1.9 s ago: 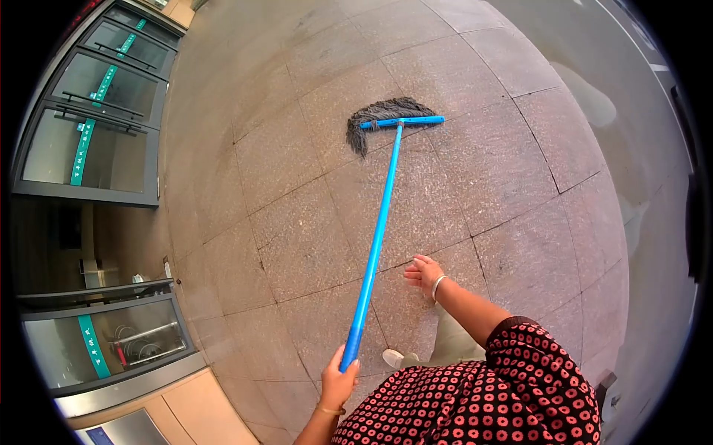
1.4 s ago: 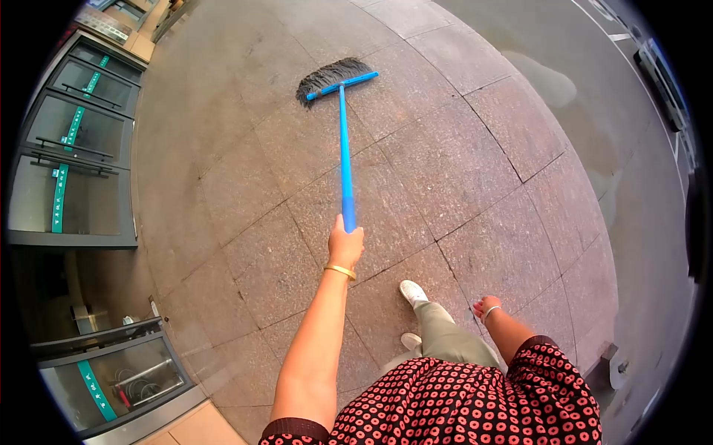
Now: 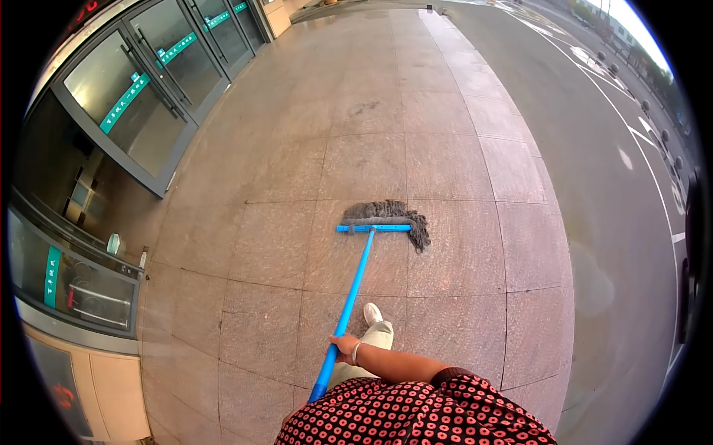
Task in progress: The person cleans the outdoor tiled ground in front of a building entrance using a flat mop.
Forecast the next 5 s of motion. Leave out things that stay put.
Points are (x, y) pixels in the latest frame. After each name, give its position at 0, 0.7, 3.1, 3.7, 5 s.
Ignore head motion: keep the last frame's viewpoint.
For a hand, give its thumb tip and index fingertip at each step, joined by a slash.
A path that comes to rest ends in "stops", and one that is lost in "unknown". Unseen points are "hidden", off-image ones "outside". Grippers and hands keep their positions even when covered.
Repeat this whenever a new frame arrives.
blue flat mop with grey strings: (361, 273) (346, 126) hidden (480, 69) (508, 184)
left hand: (320, 404)/(319, 395) (339, 188)/(344, 192) unknown
right hand: (329, 337)/(330, 341) (473, 224)/(476, 227) unknown

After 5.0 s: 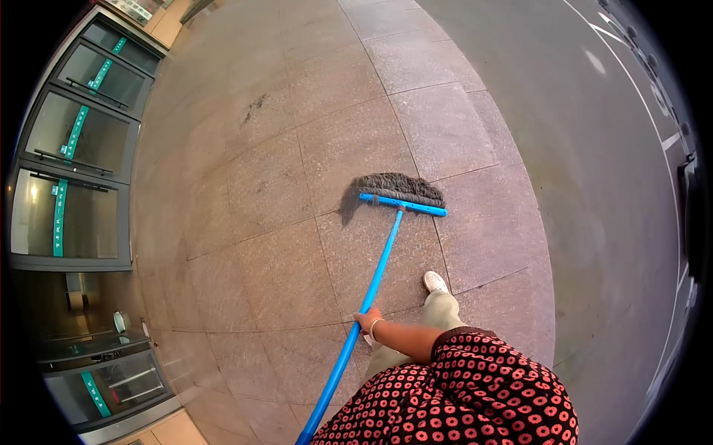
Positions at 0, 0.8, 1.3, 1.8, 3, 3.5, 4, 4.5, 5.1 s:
blue flat mop with grey strings: (380, 270) (490, 152) (469, 371) (469, 408) (604, 318) (603, 326) (600, 196) (562, 86) (506, 176)
left hand: outside/(293, 430) (486, 254)/(470, 227) outside outside (641, 320)/(640, 302) (617, 273)/(608, 264) (648, 157)/(641, 143) (616, 181)/(607, 158) (553, 345)/(536, 344)
right hand: (364, 302)/(368, 300) (517, 305)/(516, 300) (442, 377)/(439, 378) (434, 425)/(433, 429) (573, 317)/(571, 320) (586, 346)/(585, 348) (561, 219)/(560, 222) (530, 99)/(529, 103) (500, 241)/(501, 244)

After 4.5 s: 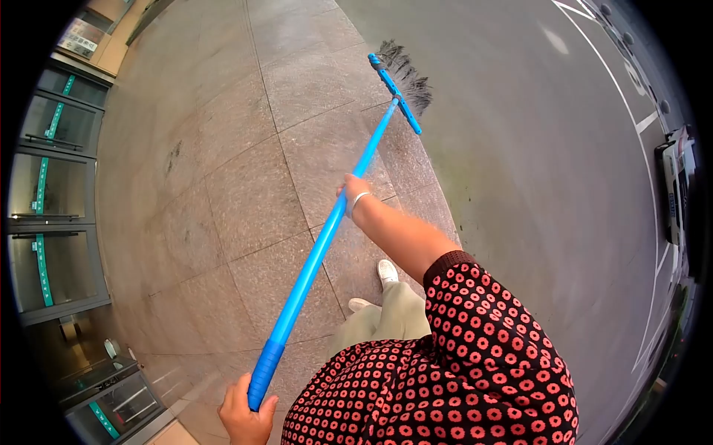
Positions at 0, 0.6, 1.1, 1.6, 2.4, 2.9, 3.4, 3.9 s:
blue flat mop with grey strings: (355, 178) (300, 285) (274, 230) (255, 106) (220, 1) outside outside outside
left hand: (276, 398)/(254, 382) (288, 444)/(279, 437) (276, 397)/(271, 393) (226, 244)/(224, 246) (217, 23)/(221, 27) outside outside outside
right hand: (347, 176)/(347, 181) (300, 341)/(306, 339) (286, 283)/(290, 282) (253, 158)/(258, 161) (234, 24)/(234, 31) (221, 6)/(222, 7) outside outside

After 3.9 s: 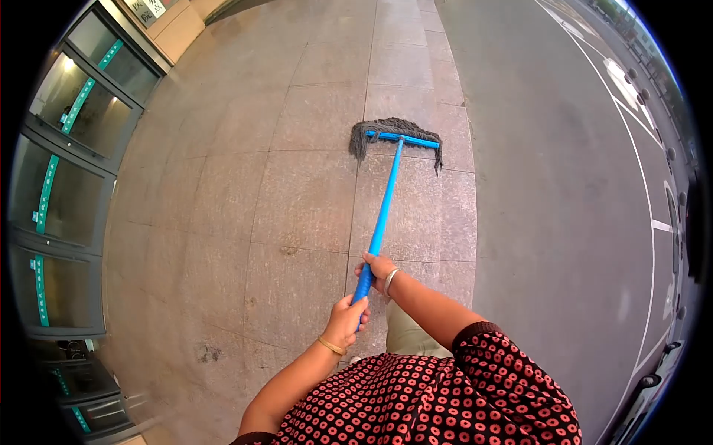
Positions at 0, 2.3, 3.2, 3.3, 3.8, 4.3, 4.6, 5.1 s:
blue flat mop with grey strings: (388, 198) hidden (218, 228) (198, 247) (222, 386) (224, 426) (185, 394) (134, 369)

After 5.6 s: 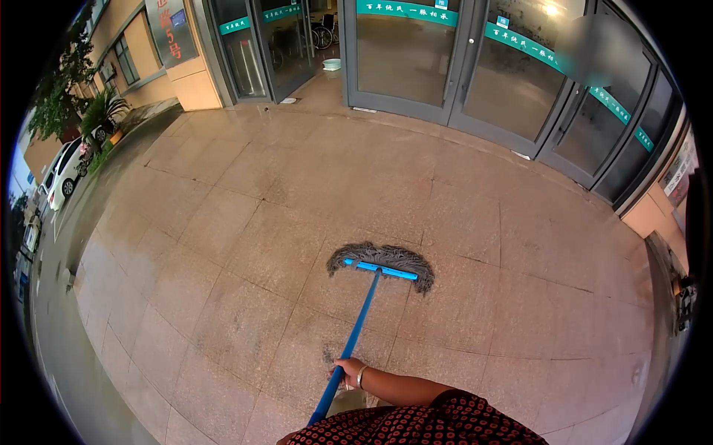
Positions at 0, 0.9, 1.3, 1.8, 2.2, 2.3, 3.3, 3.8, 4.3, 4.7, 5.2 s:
blue flat mop with grey strings: (361, 317) (401, 163) (400, 126) (412, 105) (424, 98) (429, 99) (490, 109) (478, 104) (485, 103) (508, 103) (510, 98)
left hand: (318, 415)/(315, 406) (386, 200)/(380, 205) (382, 139)/(378, 144) (396, 104)/(392, 107) (418, 84)/(411, 83) (423, 89)/(417, 89) (470, 93)/(468, 90) (495, 95)/(488, 94) (506, 98)/(504, 99) (509, 93)/(504, 91) (493, 82)/(490, 80)
right hand: (337, 360)/(334, 365) (385, 196)/(385, 198) (386, 151)/(386, 154) (396, 122)/(396, 124) (409, 110)/(409, 110) (416, 110)/(416, 110) (482, 128)/(483, 129) (467, 121)/(467, 122) (480, 115)/(480, 117) (500, 115)/(500, 116) (507, 118)/(506, 117)

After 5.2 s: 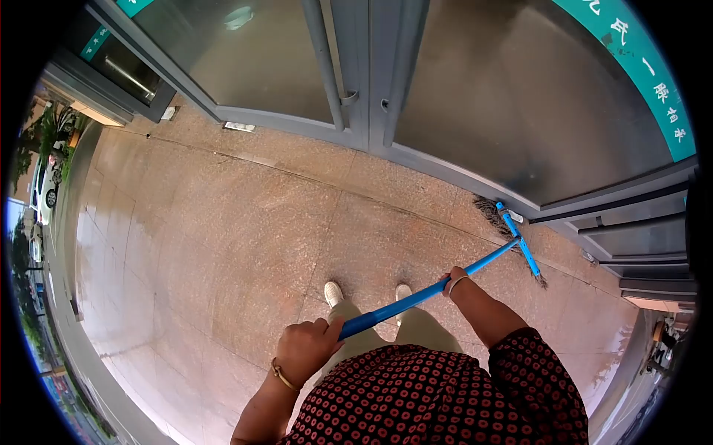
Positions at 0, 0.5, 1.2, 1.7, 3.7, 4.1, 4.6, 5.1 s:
blue flat mop with grey strings: (465, 274) (269, 245) (273, 216) (443, 269) (562, 355) (593, 350) (574, 379) hidden
left hand: (338, 341)/(334, 323) (178, 377)/(163, 359) (220, 373)/(201, 359) (308, 407)/(299, 390) outside (575, 410)/(578, 404) outside unknown
right hand: (452, 271)/(448, 272) (272, 256)/(270, 259) (264, 241)/(264, 247) (387, 282)/(386, 287) (527, 362)/(525, 363) (568, 339)/(568, 342) (541, 383)/(541, 384) unknown

